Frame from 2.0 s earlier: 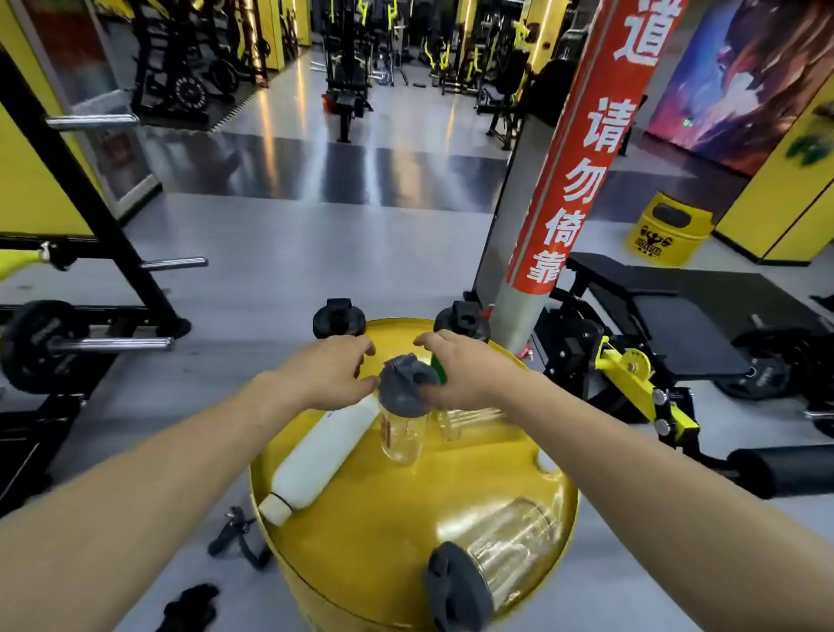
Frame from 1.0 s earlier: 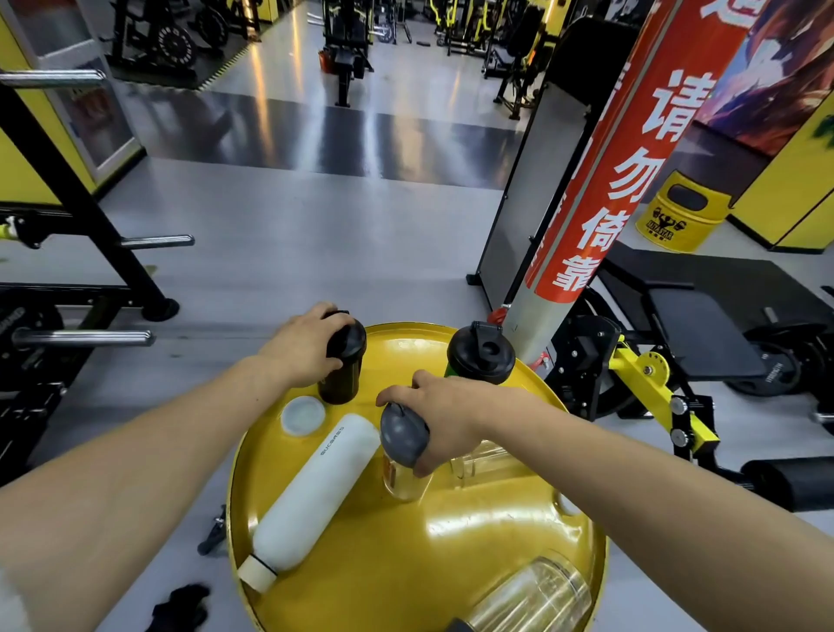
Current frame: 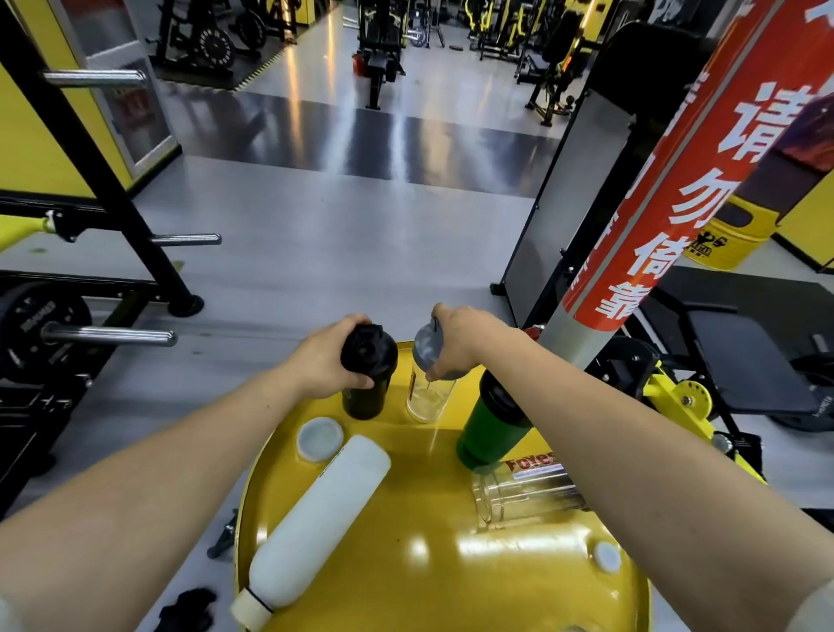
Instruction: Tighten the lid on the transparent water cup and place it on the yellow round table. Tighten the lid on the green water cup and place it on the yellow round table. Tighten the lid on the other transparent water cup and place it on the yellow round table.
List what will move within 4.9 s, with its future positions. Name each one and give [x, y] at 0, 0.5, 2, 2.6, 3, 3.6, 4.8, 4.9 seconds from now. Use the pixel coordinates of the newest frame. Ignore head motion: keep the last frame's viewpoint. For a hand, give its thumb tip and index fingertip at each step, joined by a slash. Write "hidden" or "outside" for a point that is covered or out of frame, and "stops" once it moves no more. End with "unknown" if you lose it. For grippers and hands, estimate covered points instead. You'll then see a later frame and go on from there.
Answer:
green shaker cup with black lid: [495, 421] [495, 421] [522, 368] [527, 370] [525, 362] stops
clear Fores shaker cup with grey lid: [534, 489] [534, 489] [534, 489] [534, 489] [534, 489] [530, 481] [521, 456] [530, 462]
left hand: [374, 386]/[369, 323] [379, 388]/[366, 316] [463, 372]/[454, 312] [472, 354]/[455, 298] [527, 390]/[518, 387] [510, 501]/[499, 467] [488, 462]/[490, 426] [487, 461]/[493, 423]
right hand: [426, 379]/[440, 319] [419, 361]/[445, 305] [530, 377]/[534, 307] [545, 343]/[559, 292] [578, 406]/[579, 401] [587, 518]/[556, 439] [545, 496]/[568, 388] [560, 494]/[567, 370]

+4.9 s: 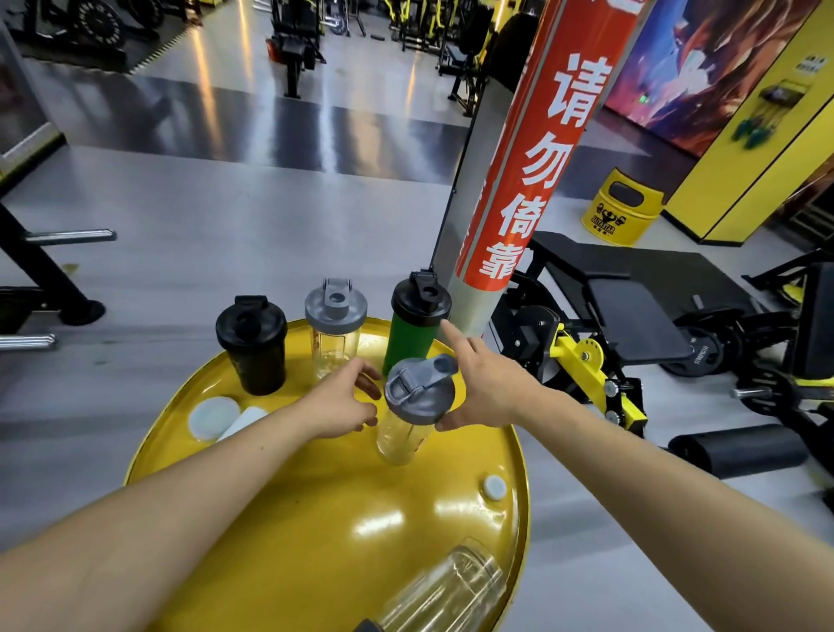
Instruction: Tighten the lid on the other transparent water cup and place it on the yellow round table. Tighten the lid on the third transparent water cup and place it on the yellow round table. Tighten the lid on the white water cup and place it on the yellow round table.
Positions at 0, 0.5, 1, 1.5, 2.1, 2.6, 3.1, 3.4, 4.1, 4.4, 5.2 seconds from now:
clear shaker cup with grey lid and red print: [440, 596] [440, 596] [440, 596] [440, 596] outside [299, 459] [329, 422] [328, 415] [327, 408] stops
white water bottle: [245, 422] [245, 422] [245, 422] [245, 422] [245, 422] [245, 422] [245, 422] [245, 422] [245, 422] [245, 422] [203, 418]
left hand: [375, 412]/[380, 377] [401, 427]/[391, 362] [407, 426]/[389, 373] [352, 459]/[342, 429] [299, 518]/[294, 483] [266, 390]/[274, 414] [300, 381]/[313, 375] [306, 384]/[310, 376] [256, 392]/[256, 402] [167, 443]/[177, 449] [150, 385]/[188, 394]
right hand: [435, 429]/[440, 320] [411, 427]/[418, 338] [422, 426]/[438, 331] [388, 513]/[369, 475] outside/[363, 592] [294, 493]/[319, 397] [331, 445]/[372, 382] [325, 447]/[378, 376] [316, 475]/[326, 470] [228, 503]/[210, 460] [175, 452]/[215, 378]

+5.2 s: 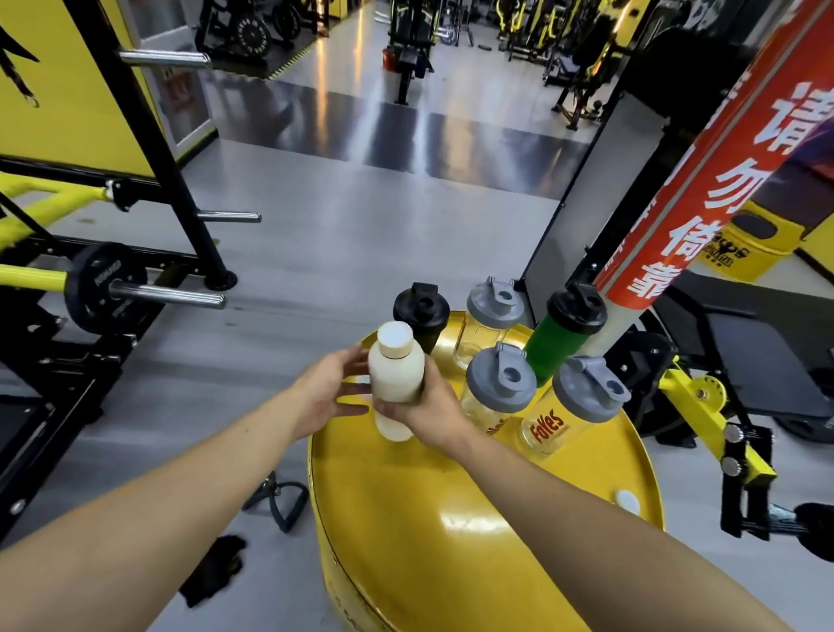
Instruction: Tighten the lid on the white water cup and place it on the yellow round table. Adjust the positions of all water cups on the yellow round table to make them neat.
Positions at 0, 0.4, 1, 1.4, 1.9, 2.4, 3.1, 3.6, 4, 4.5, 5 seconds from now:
left hand: [359, 346]/[379, 359] [380, 359]/[399, 358] [357, 323]/[363, 330] [486, 306]/[489, 320] [488, 351]/[479, 350] [474, 361]/[484, 368] [498, 447]/[500, 448] [583, 451]/[543, 401] [582, 445]/[549, 388] [580, 443]/[560, 389] [578, 434]/[552, 385]
right hand: [376, 404]/[403, 349] [385, 406]/[419, 364] [409, 431]/[430, 413] [500, 437]/[529, 458] [511, 430]/[532, 391] [513, 431]/[526, 377] [545, 451]/[547, 413] [614, 453]/[608, 424] [605, 449]/[604, 404] [609, 445]/[607, 403] [611, 445]/[609, 402]

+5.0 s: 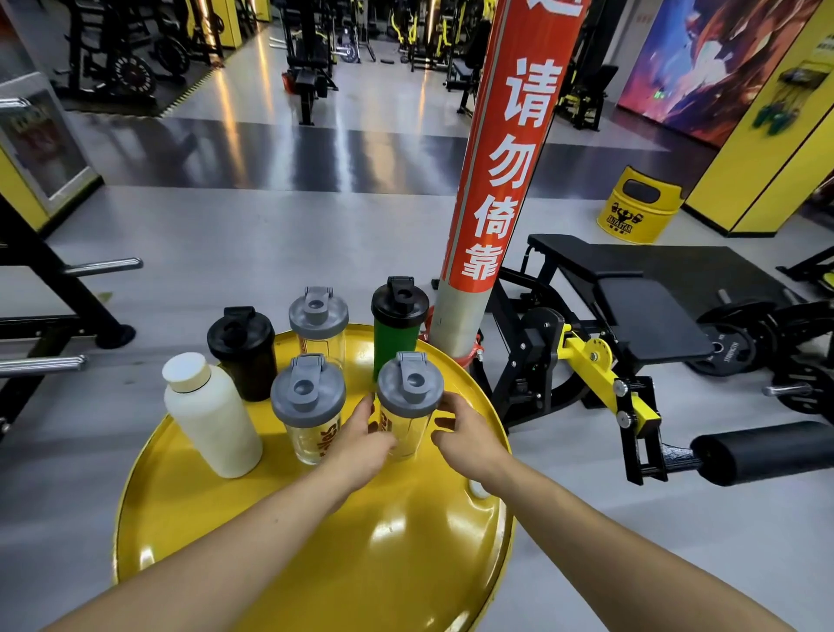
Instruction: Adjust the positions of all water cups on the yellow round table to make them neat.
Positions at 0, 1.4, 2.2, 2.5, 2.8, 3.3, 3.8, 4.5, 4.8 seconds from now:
left hand: [396, 432]/[377, 387] [359, 265]/[384, 295] [256, 217]/[279, 256] [267, 244]/[277, 298] [281, 255]/[289, 312] [283, 254]/[291, 312] [284, 254]/[290, 312] [224, 225]/[245, 275] [186, 259]/[209, 306]
right hand: [438, 435]/[439, 391] [432, 298]/[418, 300] [358, 251]/[348, 268] [348, 273]/[351, 293] [348, 288]/[345, 310] [351, 293]/[350, 318] [345, 293]/[349, 311] [307, 259]/[299, 275] [262, 279]/[272, 289]

